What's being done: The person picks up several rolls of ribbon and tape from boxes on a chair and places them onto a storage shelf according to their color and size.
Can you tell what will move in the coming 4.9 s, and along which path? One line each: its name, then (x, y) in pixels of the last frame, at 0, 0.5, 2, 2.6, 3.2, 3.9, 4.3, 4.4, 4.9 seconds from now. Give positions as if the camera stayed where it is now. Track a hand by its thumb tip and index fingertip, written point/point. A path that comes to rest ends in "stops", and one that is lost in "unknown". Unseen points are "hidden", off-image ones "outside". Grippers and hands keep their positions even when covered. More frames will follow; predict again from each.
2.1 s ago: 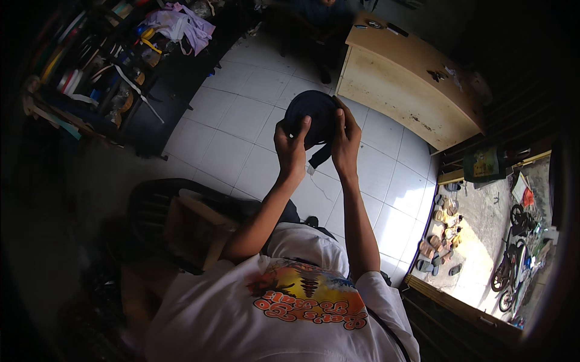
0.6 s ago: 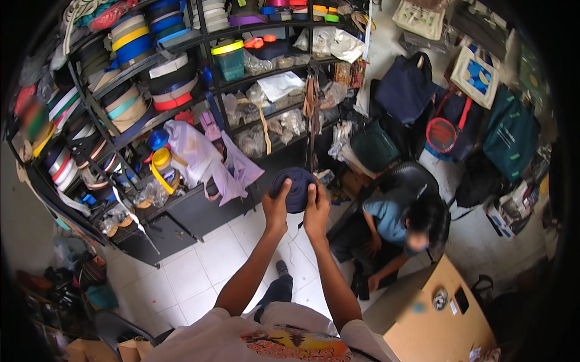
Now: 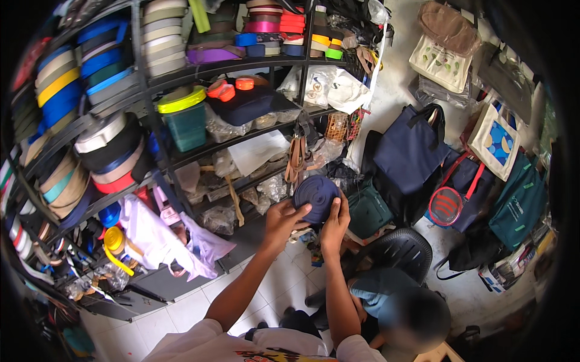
navy blue webbing roll: (316, 198) (361, 109) (340, 27) (337, 27) (338, 28) hidden hidden hidden hidden
left hand: (309, 206)/(307, 205) (362, 132)/(349, 113) (342, 46)/(337, 27) (339, 45)/(337, 28) (352, 70)/(348, 56) (213, 210)/(205, 207) outside outside unknown
right hand: (340, 198)/(338, 191) (372, 119)/(374, 114) (340, 27)/(343, 28) (335, 27)/(333, 26) (367, 43)/(365, 42) (228, 191)/(224, 186) (172, 357)/(166, 356) outside unknown

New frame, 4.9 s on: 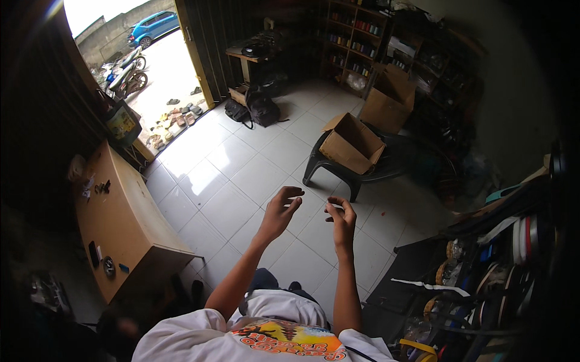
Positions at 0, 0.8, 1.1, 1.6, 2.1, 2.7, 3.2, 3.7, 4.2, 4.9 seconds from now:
tan webbing roll: hidden hidden hidden hidden hidden (400, 88) (400, 88) (400, 88) (399, 77) (393, 42)
left hand: (299, 198)/(299, 191) (259, 116)/(260, 116) (289, 83)/(291, 82) (300, 59)/(301, 61) (338, 49)/(340, 51) (383, 74)/(383, 75) (385, 95)/(387, 97) (396, 98)/(394, 99) (394, 86)/(395, 89) (386, 51)/(390, 56)
right hand: (329, 206)/(328, 201) (295, 111)/(296, 113) (313, 88)/(314, 90) (326, 57)/(327, 60) (355, 59)/(357, 62) (379, 71)/(380, 75) (374, 77)/(376, 82) (373, 74)/(376, 78) (380, 75)/(382, 79) (386, 53)/(391, 55)

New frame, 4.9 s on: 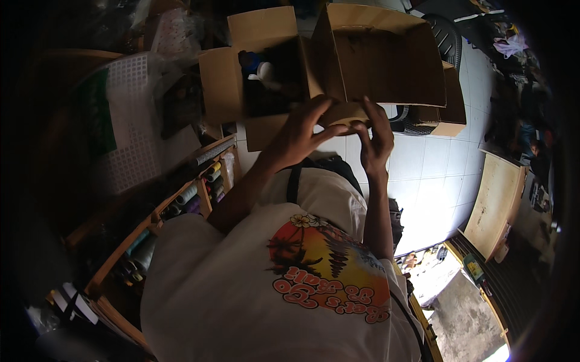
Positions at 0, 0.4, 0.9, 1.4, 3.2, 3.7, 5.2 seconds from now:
tan webbing roll: (344, 115) (456, 226) (492, 241) (520, 215) hidden hidden hidden
left hand: (345, 131)/(337, 105) (438, 211)/(436, 191) (481, 225)/(476, 215) (508, 206)/(504, 201) (543, 121)/(540, 118) unknown
right hand: (355, 122)/(363, 99) (454, 203)/(451, 191) (485, 229)/(484, 219) (513, 213)/(510, 204) (542, 126)/(545, 127) unknown

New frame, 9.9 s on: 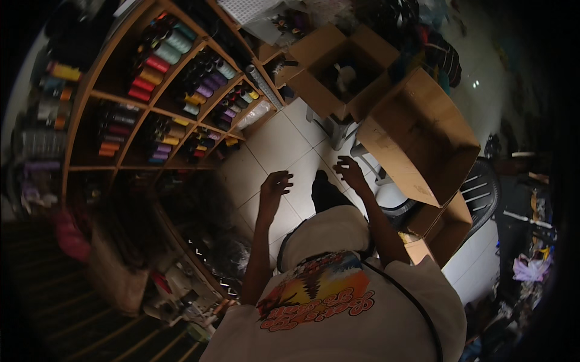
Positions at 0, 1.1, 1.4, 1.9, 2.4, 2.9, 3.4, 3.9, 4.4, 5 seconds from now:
dark green webbing roll: hidden hidden (353, 86) (330, 69) (324, 58) (391, 56) (413, 303) (422, 360) outside outside
tan webbing roll with frayed end: hidden hidden hidden hidden (362, 85) (400, 124) (386, 324) outside outside outside
left hand: (284, 178)/(286, 173) (355, 100)/(359, 86) (354, 91)/(354, 81) (331, 68)/(330, 67) (324, 56)/(324, 54) (390, 62)/(398, 63) (404, 312)/(411, 314) outside outside outside
right hand: (335, 167)/(339, 156) (340, 106)/(348, 107) (345, 106)/(351, 107) (345, 98)/(350, 98) (355, 84)/(371, 90) (387, 124)/(414, 139) (375, 321)/(399, 331) outside outside outside

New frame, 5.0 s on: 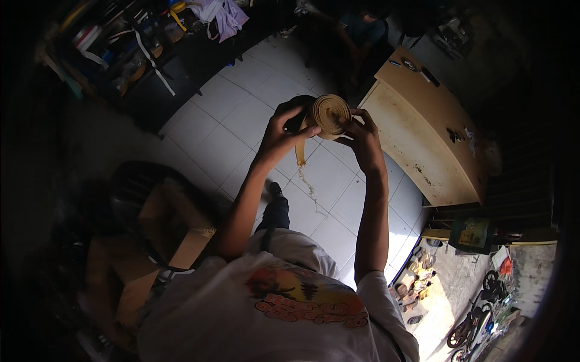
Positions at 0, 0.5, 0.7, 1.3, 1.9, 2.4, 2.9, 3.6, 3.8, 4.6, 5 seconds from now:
dark green webbing roll: (299, 114) (297, 35) (297, 22) outside outside outside outside outside outside outside outside
tan webbing roll with frayed end: (330, 116) (322, 33) (317, 15) outside outside outside outside outside outside outside outside
left hand: (320, 129)/(314, 106) (312, 42)/(304, 32) (308, 29)/(301, 18) outside outside outside outside outside outside outside outside
right hand: (346, 118)/(343, 112) (320, 32)/(332, 31) (313, 20)/(325, 12) outside outside outside outside outside outside outside outside

